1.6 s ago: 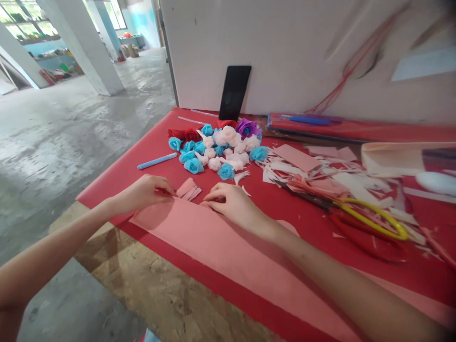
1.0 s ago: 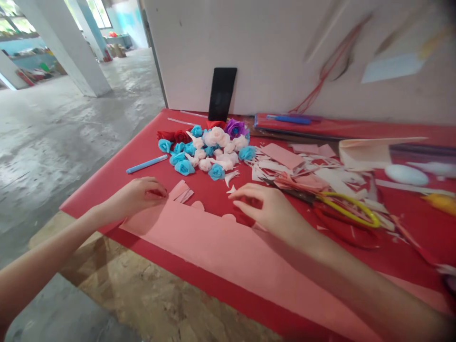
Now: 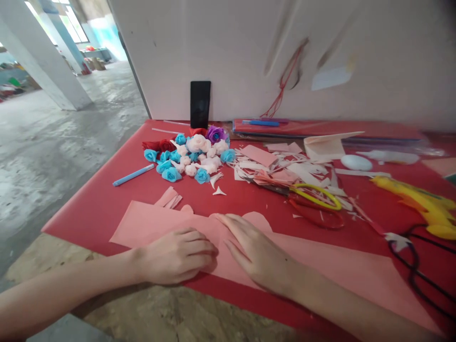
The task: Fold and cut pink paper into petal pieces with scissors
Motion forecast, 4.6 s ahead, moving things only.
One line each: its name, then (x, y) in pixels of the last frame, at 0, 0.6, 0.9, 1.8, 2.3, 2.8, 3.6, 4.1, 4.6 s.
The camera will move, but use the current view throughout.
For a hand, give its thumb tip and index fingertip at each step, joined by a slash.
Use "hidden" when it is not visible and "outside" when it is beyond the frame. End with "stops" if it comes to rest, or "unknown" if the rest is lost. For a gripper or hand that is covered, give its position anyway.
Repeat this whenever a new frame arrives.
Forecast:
small folded pink paper: (258, 155) (258, 155) (258, 155) (258, 155) (258, 155) (258, 155) (257, 147) (259, 200) (269, 202)
medium pink paper petal: (216, 219) (204, 214) stops
large pink paper petal: (257, 223) (257, 223) (248, 221) (228, 217) stops
left hand: (203, 264)/(214, 266) (204, 267)/(214, 267) (204, 266)/(214, 267) (203, 265)/(214, 268) (203, 264)/(214, 267) (202, 265)/(219, 258) (200, 262)/(225, 247) (249, 222)/(256, 218) (261, 198)/(255, 214)
right hand: (228, 238)/(214, 214) (209, 225)/(203, 207) (223, 215)/(212, 204) (230, 222)/(220, 223) (230, 220)/(218, 222) (236, 205)/(229, 209) (259, 149)/(262, 152) (286, 206)/(276, 217) (283, 208)/(273, 203)

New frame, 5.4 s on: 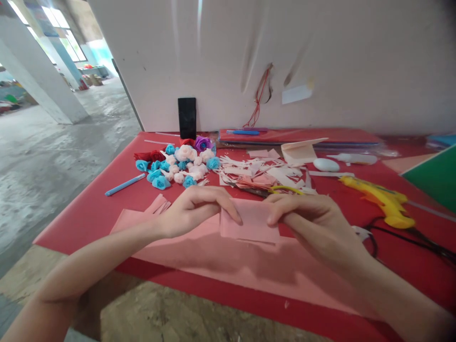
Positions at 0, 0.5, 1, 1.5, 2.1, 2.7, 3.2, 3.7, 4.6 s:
small folded pink paper: (249, 220) (244, 222) (249, 215) (239, 234) (239, 235) (244, 227) (247, 237) (237, 237) (242, 203)
left hand: (225, 203)/(238, 226) (222, 203)/(235, 229) (208, 191)/(215, 206) (244, 219)/(230, 235) (242, 212)/(229, 230) (256, 241)/(248, 250) (243, 212)/(237, 231) (231, 209)/(235, 213) (240, 218)/(243, 190)
right hand: (269, 210)/(270, 226) (269, 211)/(267, 229) (263, 205)/(263, 211) (254, 209)/(257, 215) (240, 212)/(239, 215) (245, 208)/(246, 219) (240, 216)/(240, 215) (234, 220)/(244, 225) (232, 227)/(250, 236)

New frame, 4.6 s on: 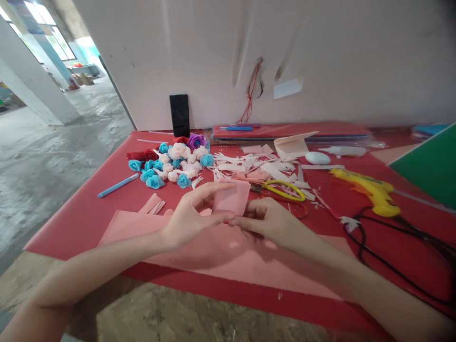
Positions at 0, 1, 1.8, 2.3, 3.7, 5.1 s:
small folded pink paper: (232, 199) (221, 195) (229, 201) (238, 228) (239, 210) (241, 222)
left hand: (232, 214)/(235, 186) (229, 204)/(227, 173) (224, 207)/(212, 200) (221, 239)/(214, 239) (226, 194)/(223, 207) (220, 207)/(218, 214)
right hand: (225, 223)/(243, 231) (292, 198)/(270, 181) (256, 193)/(249, 207) (245, 209)/(257, 228) (240, 220)/(253, 245) (242, 245)/(242, 255)

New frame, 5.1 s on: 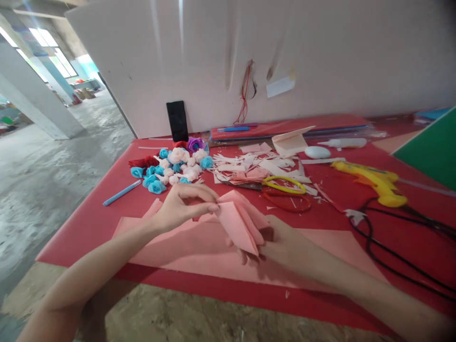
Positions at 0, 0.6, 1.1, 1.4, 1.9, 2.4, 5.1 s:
small folded pink paper: (241, 221) (236, 226) (241, 226) (241, 223) (244, 216) (230, 213) (209, 180)
left hand: (219, 208)/(218, 214) (224, 207)/(228, 207) (235, 219)/(238, 198) (232, 216)/(240, 217) (239, 229)/(242, 196) (227, 208)/(230, 197) (217, 191)/(213, 185)
right hand: (244, 244)/(245, 254) (238, 240)/(232, 224) (250, 208)/(247, 214) (248, 204)/(246, 213) (254, 198)/(251, 205) (243, 207)/(244, 218) unknown

